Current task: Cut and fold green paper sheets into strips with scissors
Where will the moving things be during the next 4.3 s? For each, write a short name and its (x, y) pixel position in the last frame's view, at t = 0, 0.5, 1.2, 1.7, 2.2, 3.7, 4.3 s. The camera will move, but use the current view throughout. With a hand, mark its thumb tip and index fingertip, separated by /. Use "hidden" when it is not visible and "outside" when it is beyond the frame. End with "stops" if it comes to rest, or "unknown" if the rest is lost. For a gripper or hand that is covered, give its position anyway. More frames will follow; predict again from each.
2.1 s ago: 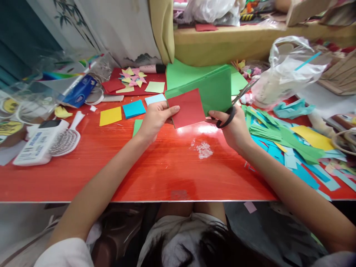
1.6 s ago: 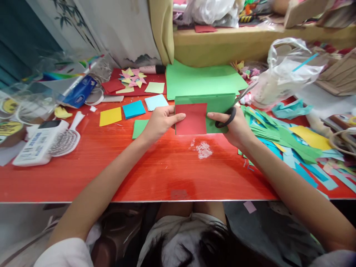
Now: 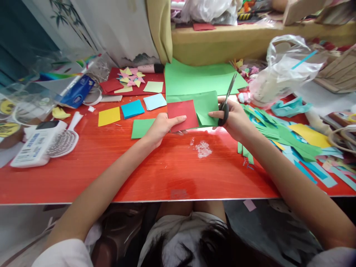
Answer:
black-handled scissors: (226, 102) (225, 103) (226, 103) (227, 102) (229, 100) (220, 119) (226, 116)
folded green paper sheets: (202, 106) (201, 107) (202, 106) (203, 106) (201, 104) (199, 97) (202, 95)
left hand: (189, 116)/(186, 121) (188, 116)/(183, 111) (189, 115)/(181, 104) (189, 116)/(181, 104) (186, 115)/(179, 104) (190, 117)/(174, 100) (178, 106)/(177, 110)
right hand: (209, 114)/(213, 105) (209, 114)/(212, 105) (209, 114)/(212, 105) (210, 113)/(213, 104) (211, 107)/(216, 101) (198, 122)/(212, 118) (203, 118)/(217, 117)

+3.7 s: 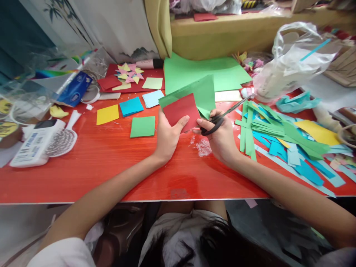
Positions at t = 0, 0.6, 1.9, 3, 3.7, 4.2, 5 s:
red paper square: (181, 112) (188, 111) (170, 105) (181, 113) (182, 115) (182, 116) (183, 117)
black-handled scissors: (222, 116) (228, 113) (204, 126) (202, 123) (202, 125) stops
folded green paper sheets: (199, 93) (203, 90) (187, 89) (201, 94) (200, 96) (201, 96) (199, 99)
left hand: (190, 114)/(174, 96) (177, 102)/(176, 107) (176, 107)/(174, 105) (190, 113)/(187, 116) (190, 115)/(185, 120) (190, 116)/(186, 120) (190, 120)/(182, 125)
right hand: (198, 120)/(213, 115) (204, 115)/(219, 114) (193, 127)/(185, 124) (192, 120)/(195, 138) (190, 123)/(199, 139) (188, 125)/(202, 140) (190, 123)/(201, 141)

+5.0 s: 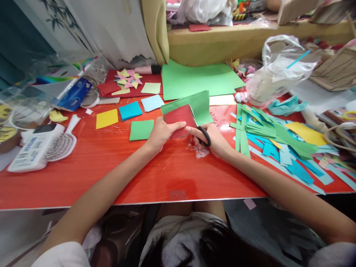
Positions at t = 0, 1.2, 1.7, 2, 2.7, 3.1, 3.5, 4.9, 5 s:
red paper square: (180, 121) (183, 125) (185, 128) (185, 128) (184, 131) (185, 133) (187, 116) (170, 101) (170, 102)
black-handled scissors: (200, 129) (201, 127) (201, 126) (201, 126) (204, 120) (205, 117) (215, 109) (201, 125) (201, 126)
folded green paper sheets: (195, 104) (195, 108) (196, 110) (192, 110) (185, 115) (192, 117) (203, 106) (188, 95) (188, 95)
left hand: (187, 123)/(180, 128) (192, 127)/(189, 125) (194, 129)/(192, 125) (194, 129)/(192, 124) (191, 134)/(192, 126) (188, 135)/(188, 132) (184, 117)/(183, 113) (182, 112)/(183, 121) (182, 112)/(183, 121)
right hand: (187, 126)/(198, 143) (187, 125)/(197, 140) (187, 124)/(198, 138) (188, 125)/(199, 139) (192, 118)/(199, 132) (194, 128)/(198, 122) (199, 118)/(205, 114) (188, 127)/(197, 138) (187, 128)/(196, 137)

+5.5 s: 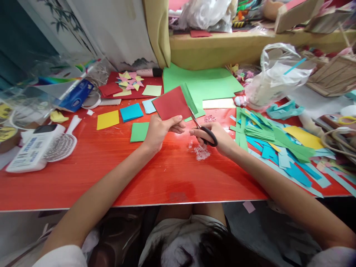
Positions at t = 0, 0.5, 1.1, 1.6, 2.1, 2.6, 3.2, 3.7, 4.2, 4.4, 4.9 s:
red paper square: (172, 105) (174, 107) (176, 109) (177, 111) (177, 113) (179, 115) (181, 116) (182, 117) (183, 118) (182, 117) (184, 119)
folded green paper sheets: (189, 99) (191, 101) (192, 103) (193, 104) (193, 107) (194, 108) (196, 109) (197, 109) (197, 110) (197, 109) hidden
left hand: (183, 115)/(182, 126) (184, 119)/(183, 127) (187, 121)/(184, 128) (187, 121)/(185, 128) (187, 124)/(186, 130) (189, 125)/(187, 133) (191, 127)/(187, 136) (193, 128)/(188, 137) (194, 130)/(189, 137) (193, 130)/(188, 138) (195, 132)/(191, 138)

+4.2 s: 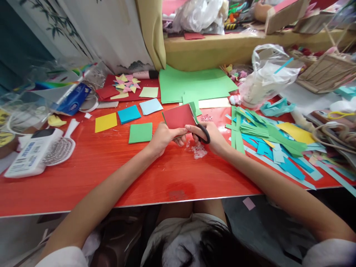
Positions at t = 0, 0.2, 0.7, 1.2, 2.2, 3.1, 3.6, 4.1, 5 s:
red paper square: (179, 118) (179, 117) (181, 119) (180, 119) (179, 121) (173, 128) stops
black-handled scissors: (199, 127) (198, 126) (199, 126) (198, 127) (201, 137) stops
folded green paper sheets: (192, 110) (193, 109) hidden hidden hidden (189, 110) (144, 125) (137, 135) (146, 127)
left hand: (190, 130)/(186, 137) (189, 130)/(185, 137) (191, 131)/(188, 137) (189, 131)/(187, 136) (187, 131)/(185, 137) (170, 114)/(169, 112) (134, 123)/(131, 123) (136, 134)/(135, 122) (140, 131)/(144, 127)
right hand: (185, 125)/(197, 139) (185, 124)/(194, 139) (185, 124)/(193, 139) (187, 124)/(196, 139) (191, 122)/(190, 131) (198, 115)/(197, 118) (191, 123)/(189, 124) (189, 127)/(185, 128) (185, 133)/(183, 126)

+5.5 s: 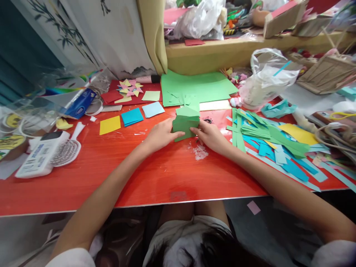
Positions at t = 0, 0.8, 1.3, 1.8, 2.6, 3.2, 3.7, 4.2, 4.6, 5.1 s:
folded green paper sheets: (186, 123) (187, 128) (144, 126) (135, 131) (121, 123) (132, 133) stops
stack of green paper squares: (185, 126) (186, 128) (144, 127) (134, 131) (120, 123) (132, 133) stops
bunch of short green paper strips: (180, 99) (180, 99) (180, 99) (180, 99) (180, 99) (180, 99) (181, 98) (187, 99) (194, 101) (197, 98)
left hand: (185, 133)/(182, 125) (180, 128)/(188, 118) (141, 122)/(145, 116) (131, 125)/(133, 121) (119, 118)/(121, 115) (139, 120)/(137, 118) (177, 94)/(179, 92) unknown
right hand: (192, 128)/(192, 130) (193, 127)/(189, 114) (198, 122)/(197, 111) (195, 125)/(193, 117) outside (194, 105)/(198, 109) (199, 99)/(203, 101) (203, 94)/(202, 98) (200, 100)/(203, 99) (201, 104)/(208, 99)

